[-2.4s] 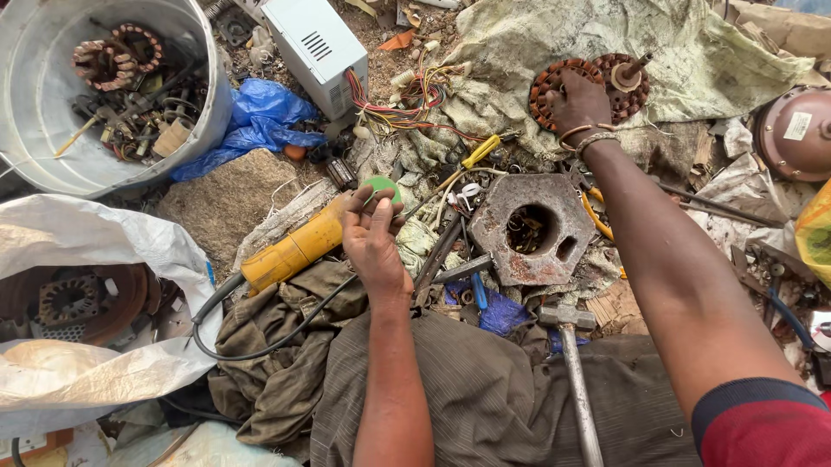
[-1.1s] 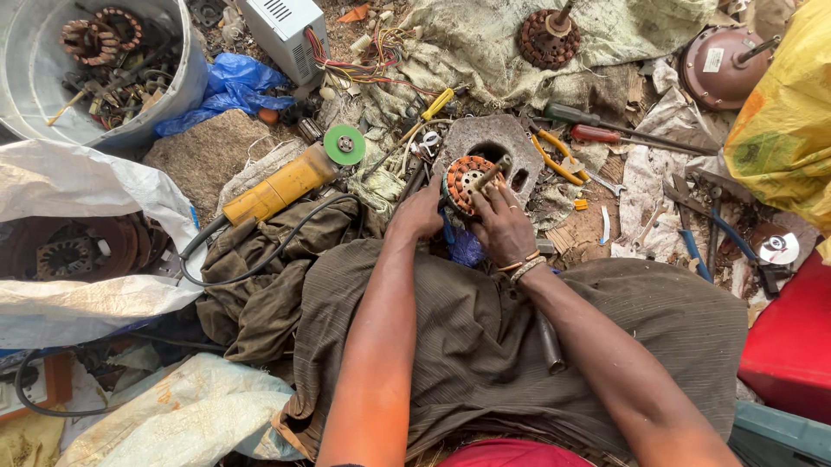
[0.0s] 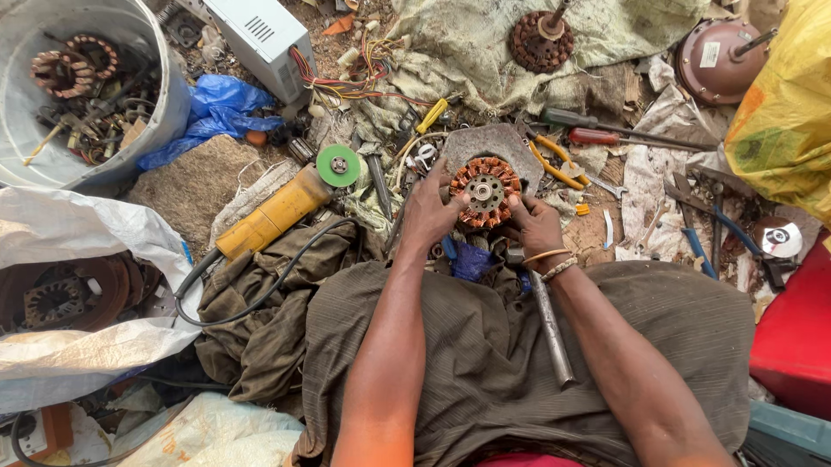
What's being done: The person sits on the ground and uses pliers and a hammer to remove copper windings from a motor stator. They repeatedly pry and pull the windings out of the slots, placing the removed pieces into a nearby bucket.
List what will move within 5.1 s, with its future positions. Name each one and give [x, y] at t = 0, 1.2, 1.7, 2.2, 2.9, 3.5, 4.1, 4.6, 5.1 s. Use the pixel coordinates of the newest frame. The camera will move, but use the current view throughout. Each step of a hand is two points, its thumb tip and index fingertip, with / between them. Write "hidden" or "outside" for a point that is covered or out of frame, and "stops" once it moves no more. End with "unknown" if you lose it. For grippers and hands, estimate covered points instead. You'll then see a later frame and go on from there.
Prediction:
copper-wound motor stator with shaft: [484, 192] [503, 190] [503, 190] [503, 190] [503, 190] [501, 190] [504, 198] [507, 191] [506, 187]
blue-handled screwdriver: [448, 246] [448, 246] [448, 246] [442, 233] [536, 253] [585, 234] [584, 232] [580, 198] [570, 202]
left hand: [468, 198]/[443, 154] [441, 180]/[431, 162] [310, 170]/[295, 164] [462, 253]/[431, 256] [526, 314]/[501, 306] [514, 232]/[489, 167] [518, 223]/[482, 180] [520, 212]/[493, 173] [519, 210]/[497, 183]
right hand: [509, 194]/[505, 194] [699, 238]/[705, 237] [671, 270]/[712, 248] [708, 233]/[725, 231] [523, 271]/[515, 258] [573, 239]/[583, 225] [572, 234]/[579, 221] [567, 206]/[575, 194] [558, 206]/[560, 196]

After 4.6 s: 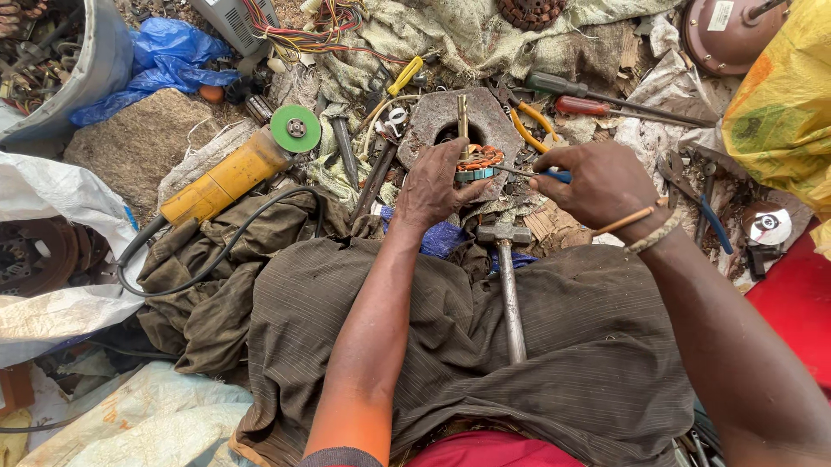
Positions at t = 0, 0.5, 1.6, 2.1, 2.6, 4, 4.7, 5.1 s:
copper-wound motor stator with shaft: [473, 163] [473, 159] [473, 156] [471, 138] [469, 164] [472, 161] [472, 151] [471, 164]
blue-handled screwdriver: [548, 175] [536, 178] [538, 189] [520, 189] [550, 201] [537, 201] [487, 199] [545, 211]
left hand: [488, 187]/[463, 143] [488, 184]/[467, 154] [463, 161]/[473, 147] [481, 151]/[463, 137] [459, 164]/[466, 156] [454, 160]/[465, 152] [458, 160]/[463, 144] [454, 168]/[472, 154]
right hand: [533, 183]/[545, 171] [524, 183]/[528, 172] [532, 202]/[536, 188] [504, 188]/[511, 165] [547, 214]/[547, 198] [525, 208]/[525, 196] [474, 200]/[491, 182] [536, 218]/[539, 199]

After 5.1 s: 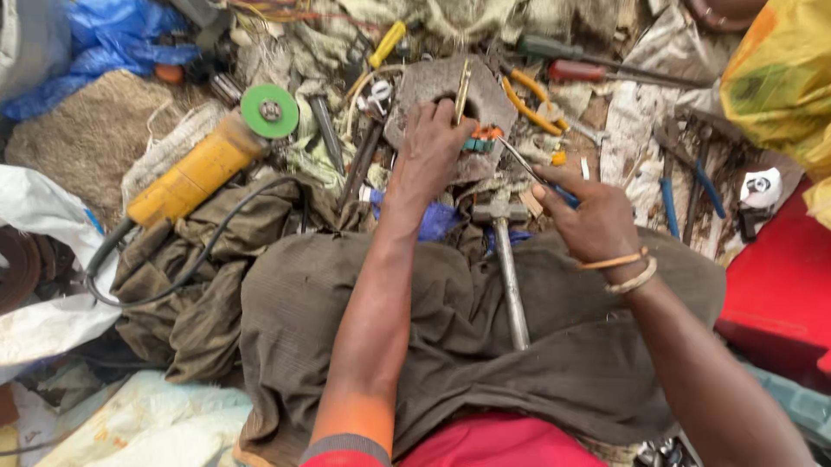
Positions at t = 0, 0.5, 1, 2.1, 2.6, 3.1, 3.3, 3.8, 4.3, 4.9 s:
copper-wound motor stator with shaft: [469, 139] [469, 129] [466, 125] [467, 128] [464, 136] [463, 134] [466, 120] [466, 136] stops
blue-handled screwdriver: [551, 185] [541, 127] [530, 179] [482, 175] [536, 174] [534, 150] [528, 155] [552, 185] [541, 124] [546, 186]
left hand: [449, 143]/[468, 126] [486, 151]/[470, 119] [439, 129]/[452, 106] [472, 144]/[461, 114] [436, 137]/[456, 120] [466, 158]/[460, 114] [470, 136]/[456, 102] [447, 131]/[463, 123] [476, 142]/[464, 125] [432, 132]/[453, 116]
right hand: [539, 193]/[540, 172] [537, 136]/[532, 126] [517, 184]/[523, 164] [479, 178]/[488, 161] [521, 177]/[524, 163] [528, 156]/[525, 147] [514, 165]/[513, 146] [547, 194]/[548, 175] [544, 129]/[538, 122] [535, 193]/[532, 171]

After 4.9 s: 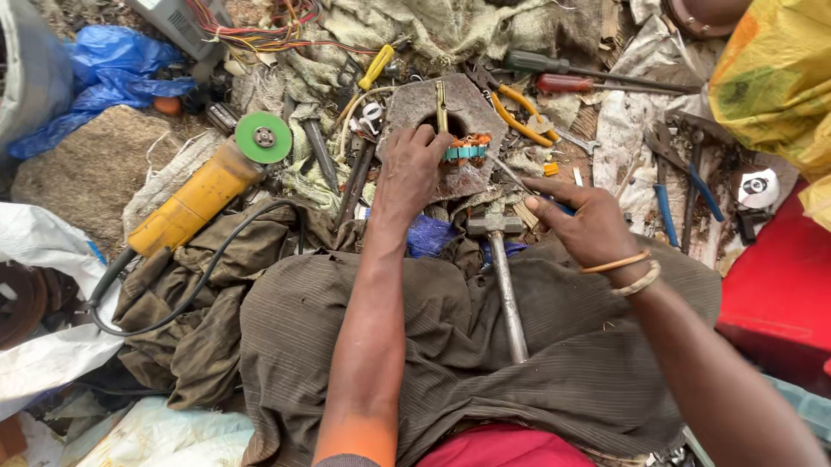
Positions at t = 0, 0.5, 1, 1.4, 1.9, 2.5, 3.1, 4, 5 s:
blue-handled screwdriver: [540, 198] [532, 160] [489, 184] [553, 196] [539, 161] [524, 166] [529, 189] [526, 146] [534, 180]
left hand: [426, 150]/[446, 134] [450, 162]/[453, 141] [467, 157]/[449, 129] [431, 157]/[448, 146] [457, 167]/[459, 147] [465, 160]/[454, 141] [434, 157]/[448, 147] [451, 159]/[454, 142] [438, 164]/[445, 140]
right hand: [529, 206]/[525, 184] [529, 173]/[525, 162] [474, 176]/[490, 142] [542, 210]/[541, 187] [539, 175]/[534, 164] [521, 174]/[515, 164] [523, 198]/[519, 180] [533, 163]/[529, 157] [530, 190]/[528, 178]

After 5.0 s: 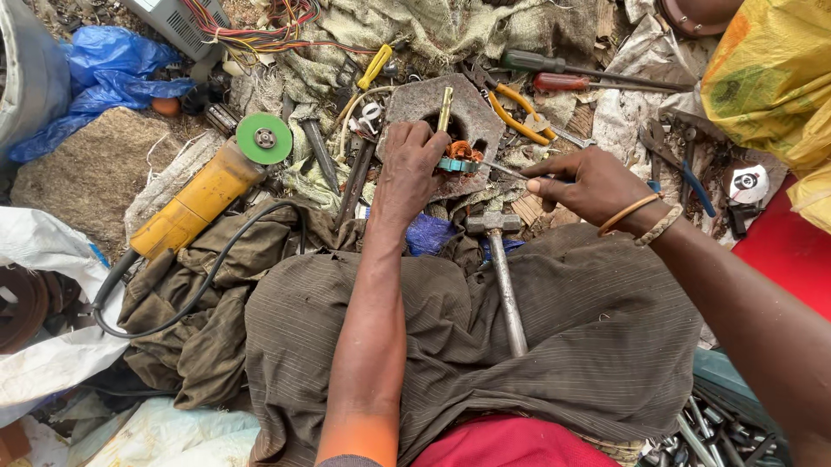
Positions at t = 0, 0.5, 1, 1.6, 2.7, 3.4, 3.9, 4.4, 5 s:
copper-wound motor stator with shaft: [452, 157] [453, 152] [450, 155] [440, 170] [444, 154] [444, 154] [444, 154] [445, 153] [447, 141]
blue-handled screwdriver: [534, 180] [529, 166] [497, 213] [534, 225] [535, 214] [557, 224] stops
yellow-handled pliers: [512, 110] [512, 110] [512, 110] [512, 110] [512, 110] [493, 96] [544, 108] [585, 173] [551, 175]
left hand: [438, 164]/[445, 140] [431, 154]/[448, 140] [460, 178]/[444, 139] [442, 212]/[439, 182] [410, 253]/[392, 256] [392, 157]/[379, 168] [400, 153]/[390, 157] [460, 208]/[428, 126] [461, 185]/[436, 147]
right hand: [529, 189]/[526, 177] [528, 171]/[519, 166] [484, 223]/[491, 199] [543, 231]/[534, 225] [529, 219]/[538, 209] [498, 129]/[514, 85] [552, 129]/[563, 131] [581, 194]/[553, 150] [567, 196]/[553, 151]

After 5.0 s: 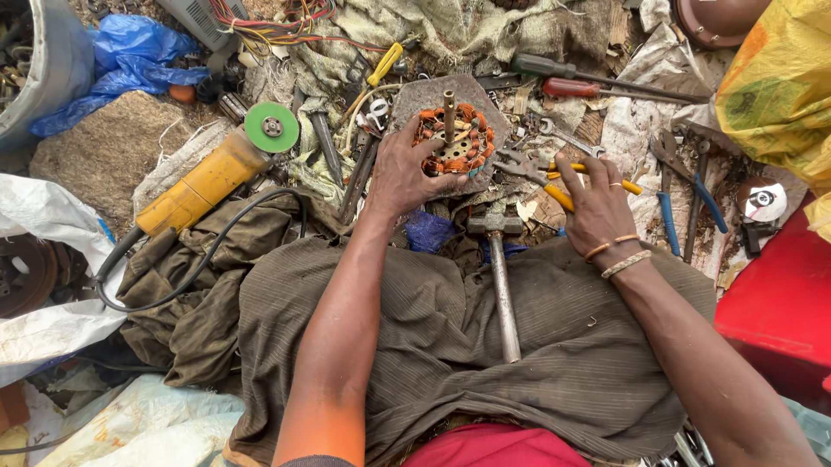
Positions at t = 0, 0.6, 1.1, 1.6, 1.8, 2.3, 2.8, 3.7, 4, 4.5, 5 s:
yellow-handled pliers: [556, 179] [547, 181] [544, 173] [538, 189] [545, 182] [543, 198] [527, 219] [535, 216] [534, 196] [545, 196] [554, 184]
left hand: [465, 186]/[443, 147] [466, 183]/[443, 145] [466, 185]/[444, 145] [466, 188]/[443, 144] [465, 195]/[443, 150] [465, 192]/[443, 148] [461, 199]/[444, 155] [466, 187]/[452, 142] [481, 185]/[461, 155] [486, 170]/[480, 159] [483, 161]/[479, 151]
right hand: [573, 204]/[560, 157] [561, 205]/[552, 160] [552, 199]/[553, 153] [539, 212]/[536, 174] [554, 207]/[542, 174] [535, 198]/[545, 223] [515, 224]/[503, 231] [531, 227]/[534, 230] [527, 216]/[535, 205] [542, 213]/[539, 188] [560, 204]/[546, 163]

